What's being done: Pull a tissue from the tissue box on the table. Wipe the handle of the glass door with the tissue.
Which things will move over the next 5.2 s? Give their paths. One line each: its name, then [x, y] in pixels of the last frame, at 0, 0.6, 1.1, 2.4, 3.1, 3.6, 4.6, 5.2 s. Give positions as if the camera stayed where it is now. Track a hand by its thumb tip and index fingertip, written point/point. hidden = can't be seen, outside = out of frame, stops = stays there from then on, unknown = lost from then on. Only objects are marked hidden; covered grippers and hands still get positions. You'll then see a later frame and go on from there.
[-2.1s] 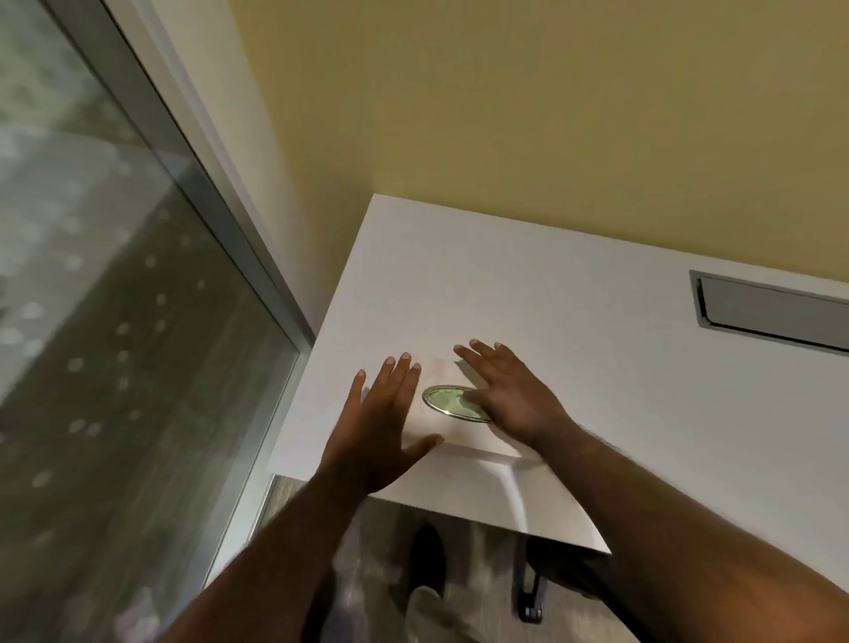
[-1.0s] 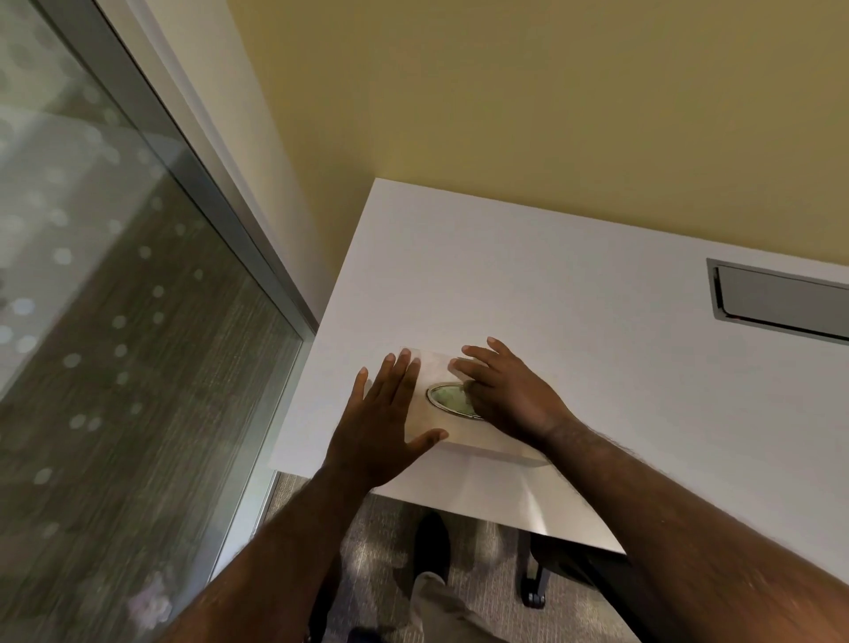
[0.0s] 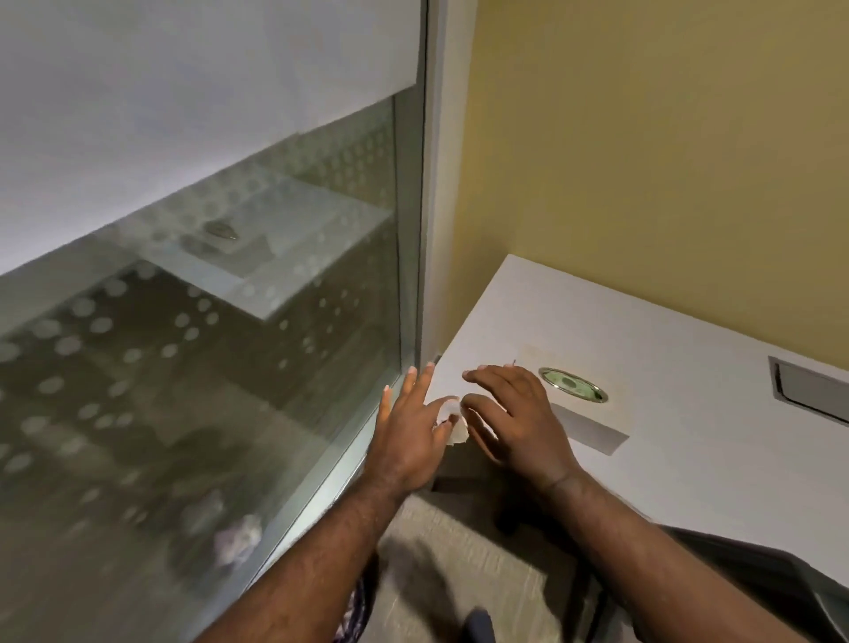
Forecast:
white tissue: [455, 422] outside outside outside outside outside outside hidden
left hand: [445, 412]/[452, 389] outside/[325, 589] outside unknown
right hand: [463, 430]/[460, 403] outside outside unknown

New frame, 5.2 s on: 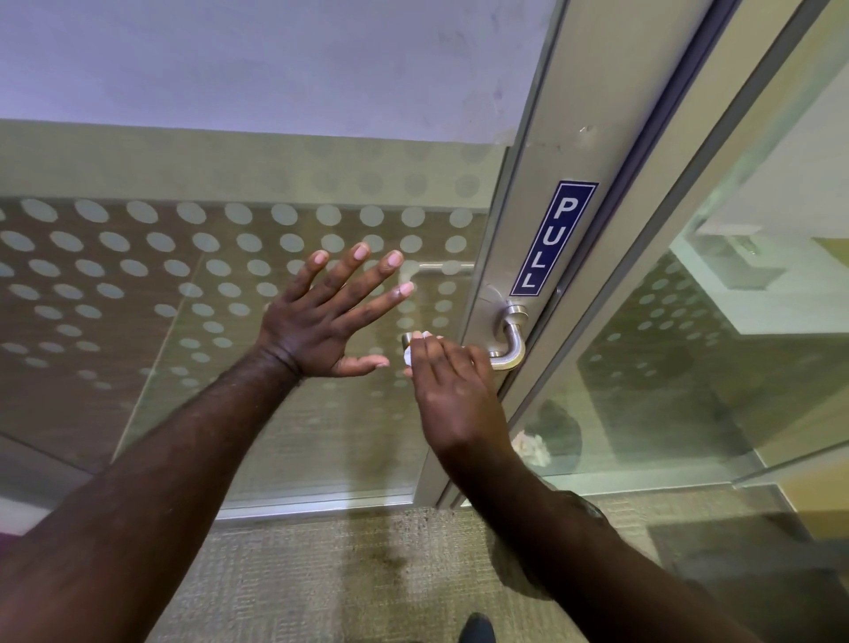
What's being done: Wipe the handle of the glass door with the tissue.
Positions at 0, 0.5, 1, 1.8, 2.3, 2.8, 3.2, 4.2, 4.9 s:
white tissue: [413, 350] [395, 352] [401, 352] [403, 328] [400, 338] [414, 339] [418, 336] [428, 349] [419, 349]
right hand: [423, 371]/[425, 339] [398, 329]/[411, 353] [390, 344]/[406, 357] [404, 357]/[403, 340] [401, 350]/[401, 352] [422, 343]/[414, 346] [424, 367]/[416, 342] [430, 370]/[431, 339] [421, 375]/[429, 342]

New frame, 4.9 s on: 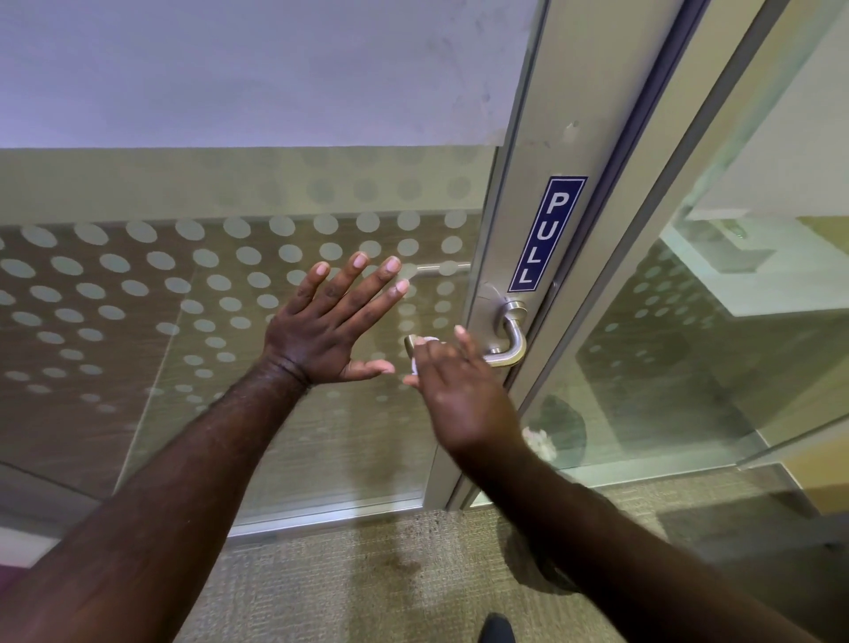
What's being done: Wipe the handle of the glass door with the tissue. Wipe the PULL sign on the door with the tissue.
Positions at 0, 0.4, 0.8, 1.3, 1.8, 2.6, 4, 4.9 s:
white tissue: [422, 350] [413, 339] [405, 329] [508, 348] [545, 309] [553, 240] [537, 179] [523, 203]
left hand: [401, 354]/[403, 267] [399, 355]/[401, 268] [399, 354]/[399, 267] [402, 355]/[399, 266] [399, 359]/[397, 268] [396, 360]/[394, 274] [395, 372]/[399, 279] [395, 374]/[398, 281]
right hand: [426, 375]/[431, 343] [395, 347]/[402, 344] [403, 366]/[409, 358] [535, 374]/[513, 355] [547, 338]/[549, 311] [564, 250]/[562, 233] [519, 223]/[534, 194] [531, 236]/[527, 213]

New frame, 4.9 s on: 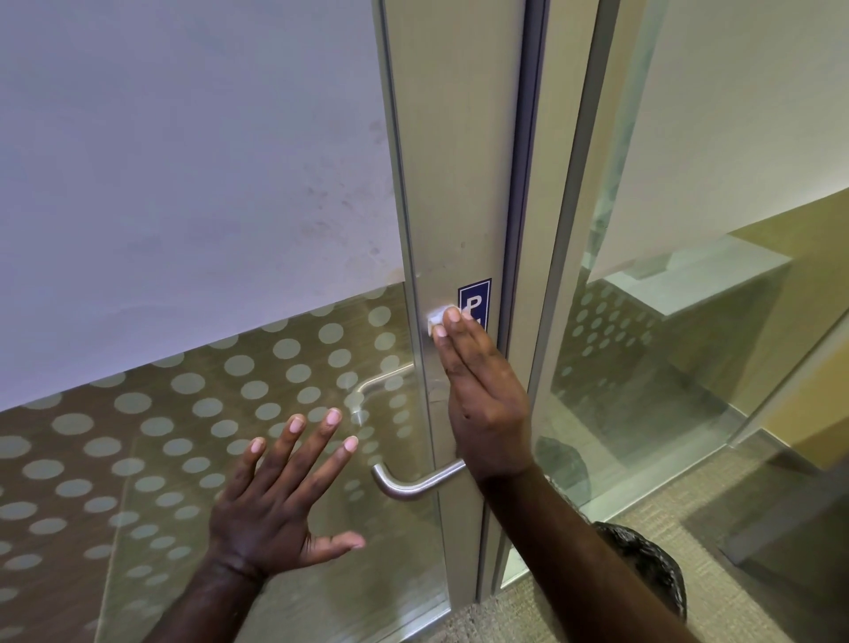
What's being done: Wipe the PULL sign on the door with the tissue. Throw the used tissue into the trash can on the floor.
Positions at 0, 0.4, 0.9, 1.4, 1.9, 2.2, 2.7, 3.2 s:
white tissue: [442, 318] [429, 298] [485, 270] [473, 371] [632, 478] [710, 487] [691, 483] [667, 511]
left hand: [371, 515]/[347, 417] [372, 517]/[347, 418] [372, 519]/[348, 419] [368, 531]/[347, 424] [607, 609]/[594, 547] [657, 462]/[662, 425] [657, 391]/[670, 343] [661, 398]/[660, 347]
right hand: [459, 350]/[449, 323] [454, 318]/[441, 292] [503, 294]/[492, 265] [496, 403]/[489, 375] [644, 504]/[638, 478] [724, 510]/[716, 487] [706, 502]/[696, 486] [680, 529]/[677, 524]

